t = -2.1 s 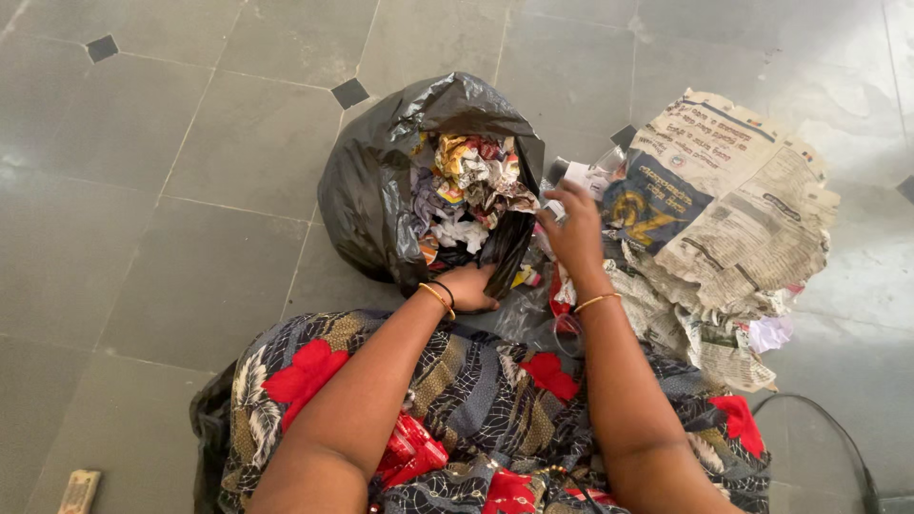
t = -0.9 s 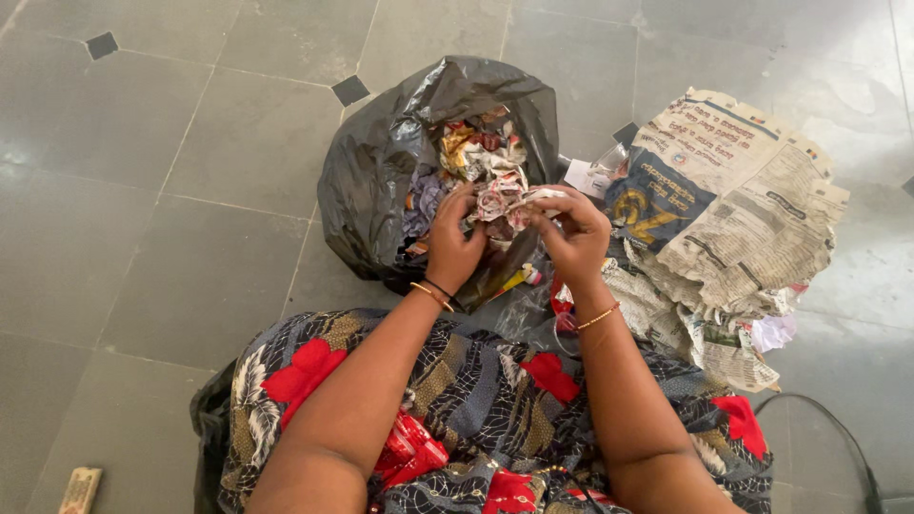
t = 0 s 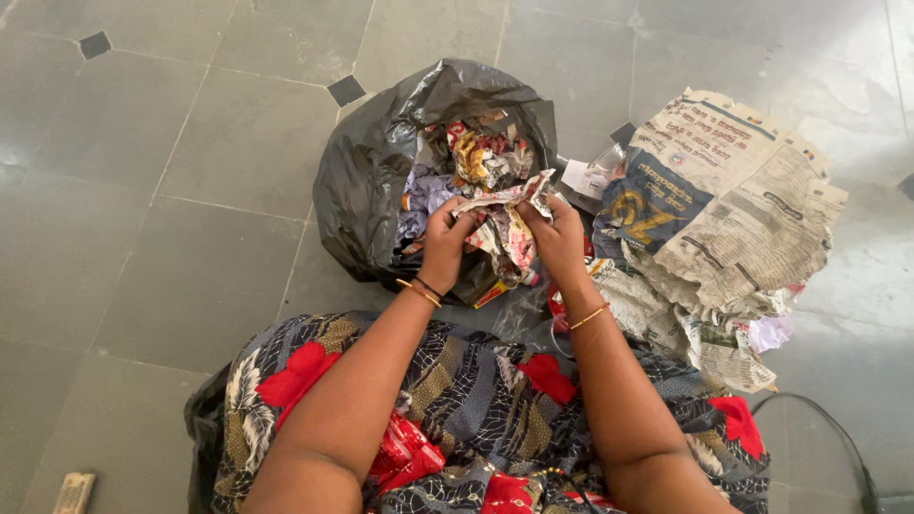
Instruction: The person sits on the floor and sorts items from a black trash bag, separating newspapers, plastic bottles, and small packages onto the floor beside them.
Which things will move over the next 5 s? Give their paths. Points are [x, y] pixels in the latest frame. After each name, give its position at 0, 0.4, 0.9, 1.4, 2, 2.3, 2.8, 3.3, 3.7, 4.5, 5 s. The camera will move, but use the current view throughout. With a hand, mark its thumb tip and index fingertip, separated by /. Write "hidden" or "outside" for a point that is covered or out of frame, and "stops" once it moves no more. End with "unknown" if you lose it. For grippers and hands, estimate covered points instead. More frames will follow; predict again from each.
newspaper sheet with red and blue stripes: [503, 221] [508, 211] [527, 227] [505, 240] [536, 205] [560, 206] [600, 232] [713, 197] [705, 213] [687, 208] [682, 203]
left hand: [476, 210]/[481, 212] [453, 196]/[456, 196] [484, 232]/[474, 215] [441, 208]/[472, 196] [482, 217]/[479, 207] [495, 229]/[494, 213] [511, 298]/[518, 281] [506, 255]/[515, 247] [482, 228]/[483, 218] [504, 310]/[506, 273] [507, 307]/[506, 277]
right hand: [522, 207]/[520, 205] [556, 193]/[547, 197] [580, 196]/[577, 193] [524, 209]/[528, 205] [593, 186]/[593, 182] [640, 180]/[643, 178] [709, 180]/[709, 186] [867, 230]/outside [646, 190]/[662, 180] [610, 207]/[635, 187] [495, 237]/[500, 202]

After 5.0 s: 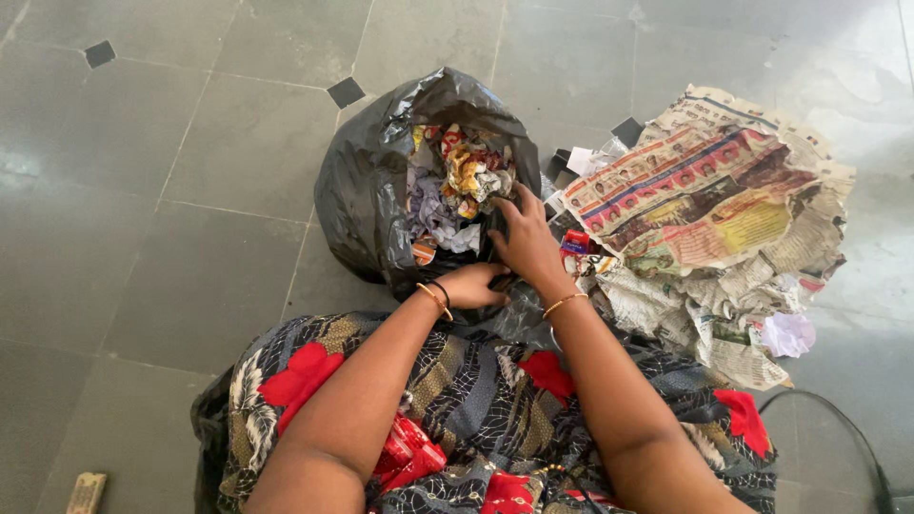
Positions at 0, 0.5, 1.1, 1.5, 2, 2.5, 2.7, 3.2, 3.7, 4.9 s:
newspaper sheet with yellow and maroon ads: [476, 170] [476, 170] [464, 179] [429, 162] [410, 219] [415, 239] [445, 251] [496, 235] [508, 221] [482, 291]
left hand: [507, 303]/[506, 273] [508, 303]/[507, 274] [508, 295]/[506, 265] [492, 220]/[465, 196] [479, 215]/[471, 192] [496, 232]/[482, 198] [505, 252]/[501, 220] [526, 264]/[500, 201] [464, 212]/[466, 190] [517, 260]/[525, 232]
right hand: [493, 233]/[497, 198] [505, 237]/[507, 195] [515, 212]/[514, 189] [526, 199]/[523, 193] [524, 223]/[526, 209] [535, 271]/[556, 242] [519, 272]/[532, 234] [555, 245]/[552, 236] [572, 242]/[573, 224] [540, 264]/[548, 234]

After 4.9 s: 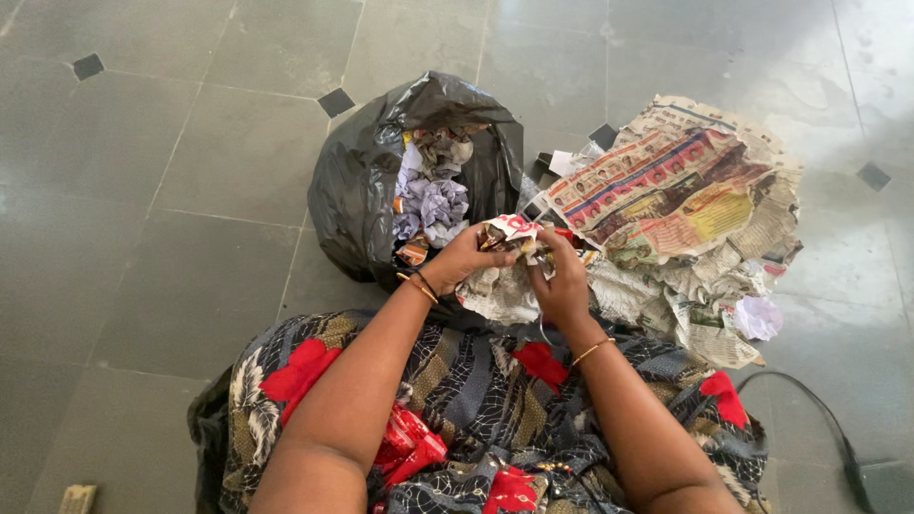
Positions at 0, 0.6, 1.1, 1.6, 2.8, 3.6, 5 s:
newspaper sheet with yellow and maroon ads: [507, 267] [508, 254] [524, 254] [523, 250] [535, 205] [472, 290] [572, 271]
left hand: [512, 258]/[517, 231] [478, 218]/[477, 212] [509, 248]/[506, 244] [478, 211]/[475, 210] [472, 212]/[476, 200] [491, 273]/[509, 239] [495, 293]/[501, 283]
right hand: [534, 261]/[540, 231] [563, 237]/[558, 226] [538, 247]/[558, 221] [577, 228]/[566, 228] [617, 221]/[603, 215] [537, 258]/[539, 210] [676, 207]/[669, 215]

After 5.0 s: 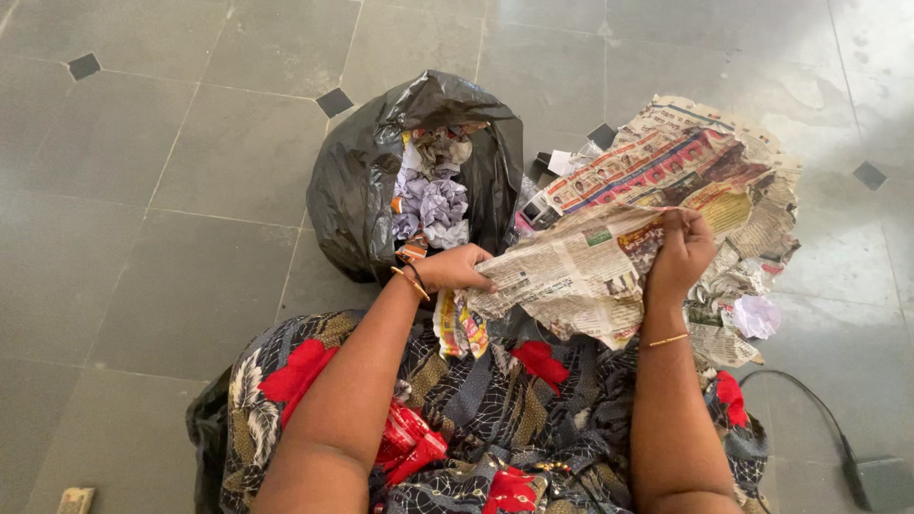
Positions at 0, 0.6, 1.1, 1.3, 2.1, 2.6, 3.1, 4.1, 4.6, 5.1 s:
newspaper sheet with yellow and maroon ads: [571, 271] [700, 249] [666, 256] [682, 265] stops
white tissue: [446, 234] [446, 234] [446, 234] [446, 234] [446, 234] [457, 242] [462, 250] [472, 232] [509, 242] [507, 236]
left hand: [494, 293]/[501, 284] [491, 256]/[496, 257] [483, 244]/[487, 240] [468, 227]/[471, 223] [480, 301]/[479, 287] [451, 247]/[448, 229] [456, 262]/[445, 252] [468, 233]/[465, 215] [501, 248]/[501, 234] [479, 226]/[483, 219]
right hand: [675, 207]/[668, 216] [868, 237]/[860, 238] [708, 209]/[707, 209] [594, 238]/[608, 217] [494, 285]/[485, 256] [498, 319]/[484, 286] [498, 321]/[483, 288] [487, 273]/[498, 242] [506, 245]/[512, 230] [534, 231]/[526, 227]

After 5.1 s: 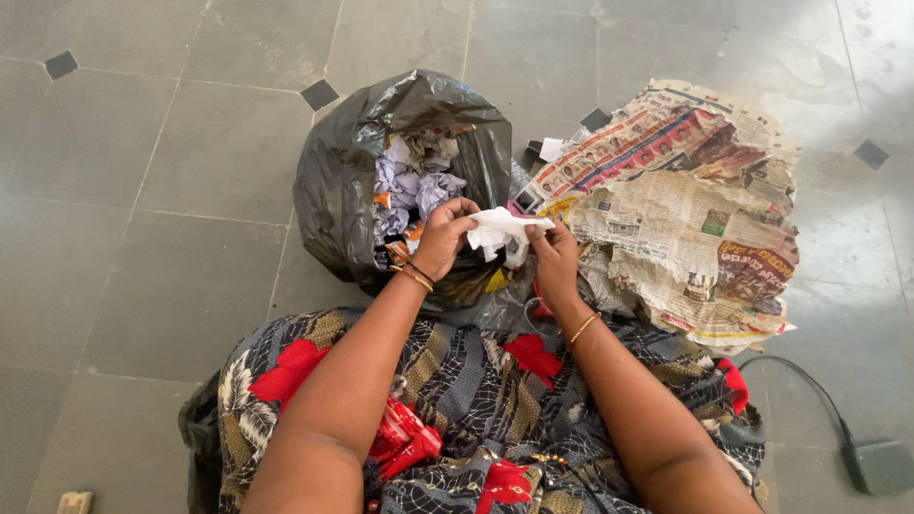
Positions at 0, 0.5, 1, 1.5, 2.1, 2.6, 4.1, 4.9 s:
white tissue: [504, 231] [510, 241] [541, 232] [510, 215] [706, 161] [537, 155] stops
white tissue: [423, 247] [423, 247] [423, 247] [423, 247] [423, 247] [423, 247] [503, 233] [492, 223]
left hand: [476, 222]/[480, 215] [483, 214]/[485, 222] [495, 245]/[501, 231] [451, 193]/[457, 188] [455, 197]/[455, 200] [478, 285]/[483, 265] [499, 236]/[501, 234] [464, 206]/[460, 194]
right hand: [531, 225]/[523, 222] [557, 215]/[549, 216] [612, 198]/[601, 203] [583, 203]/[580, 209] [763, 202]/[769, 198] [534, 230]/[536, 218] [495, 246]/[503, 228] [515, 232]/[519, 234]

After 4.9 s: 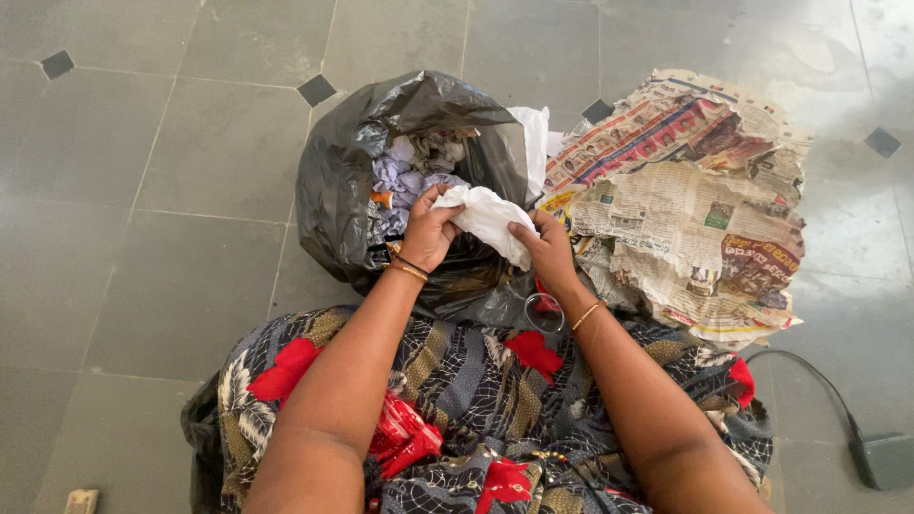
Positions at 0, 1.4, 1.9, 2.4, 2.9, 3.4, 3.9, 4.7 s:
white tissue: [488, 220] [685, 169] [675, 157] stops
crumpled newspaper piece with black print: hidden hidden hidden hidden [466, 207] [490, 212] [507, 208] [492, 189]
left hand: [461, 203]/[457, 190] [430, 202]/[419, 190] [401, 209]/[388, 208] [402, 204]/[412, 213] [454, 192]/[459, 187] [484, 228]/[481, 191] [470, 206]/[471, 186] [406, 173]/[411, 165]
right hand: [512, 228]/[516, 230] [762, 195]/[789, 186] [658, 180]/[656, 182] [531, 232]/[528, 227] [513, 236]/[520, 202] [496, 261]/[519, 193] [536, 221]/[549, 191] [578, 194]/[572, 205]

